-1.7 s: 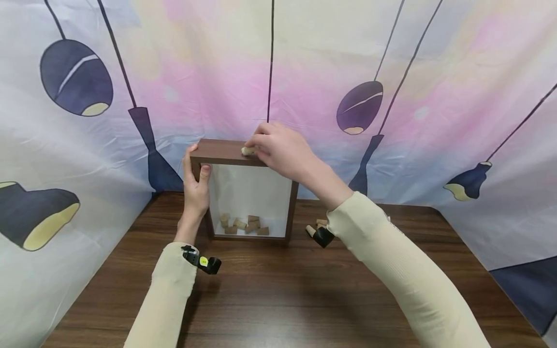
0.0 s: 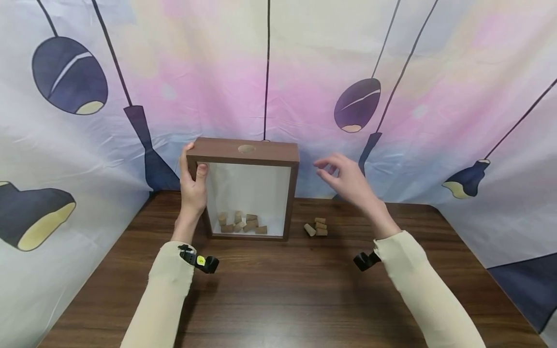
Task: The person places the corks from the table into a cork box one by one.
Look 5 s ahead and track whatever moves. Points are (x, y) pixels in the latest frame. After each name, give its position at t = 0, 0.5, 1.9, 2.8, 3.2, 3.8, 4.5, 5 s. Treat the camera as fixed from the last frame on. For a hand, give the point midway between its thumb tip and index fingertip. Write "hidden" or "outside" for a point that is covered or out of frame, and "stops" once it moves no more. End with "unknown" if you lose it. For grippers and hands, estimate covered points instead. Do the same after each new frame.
pale wine cork: (309, 229) (309, 229) (309, 229) (307, 228) (310, 217) (315, 191) (312, 153) (278, 142)
right hand: (309, 169) (309, 194) (301, 229) (301, 229) (305, 219) (310, 193) (306, 157) (273, 146)

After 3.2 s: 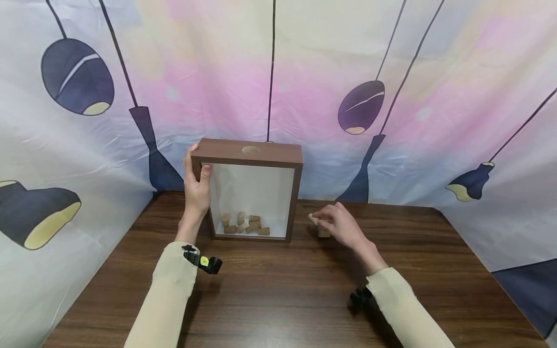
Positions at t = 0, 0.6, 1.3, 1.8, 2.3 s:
pale wine cork: (313, 218) (319, 192) (316, 155) (283, 143) (257, 151)
right hand: (308, 220) (314, 195) (310, 158) (278, 147) (251, 152)

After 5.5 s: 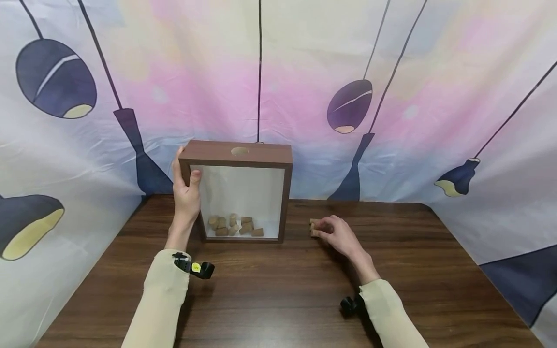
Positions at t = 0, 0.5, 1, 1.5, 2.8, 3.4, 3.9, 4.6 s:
tan wine cork: (314, 227) (314, 227) (314, 227) (317, 228) (316, 227) (317, 216) (318, 193) (311, 157)
left hand: (182, 158) (183, 161) (186, 168) stops
right hand: (309, 230) (310, 234) (311, 234) (312, 230) (311, 228) (312, 216) (313, 194) (306, 157)

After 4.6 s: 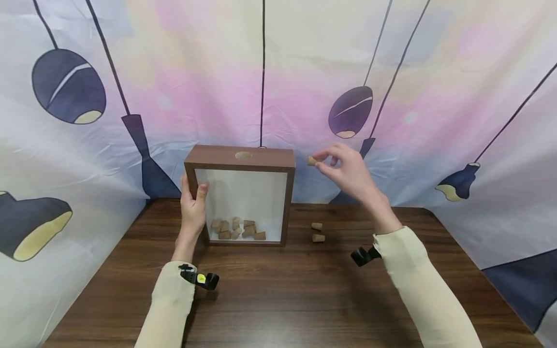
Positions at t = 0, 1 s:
tan wine cork: (312, 160) (251, 150)
right hand: (308, 161) (245, 150)

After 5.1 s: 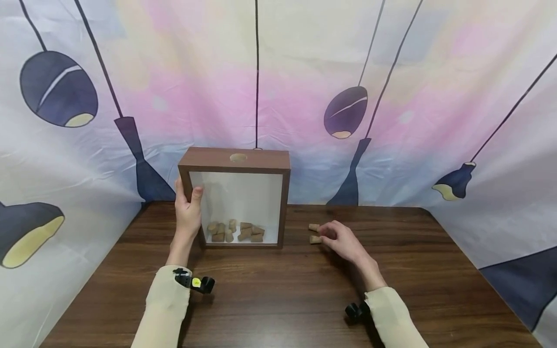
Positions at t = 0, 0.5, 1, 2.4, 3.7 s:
tan wine cork: (316, 240) (315, 239) (315, 236) (304, 171) (243, 153)
right hand: (313, 235) (310, 240) (312, 234) (302, 172) (242, 151)

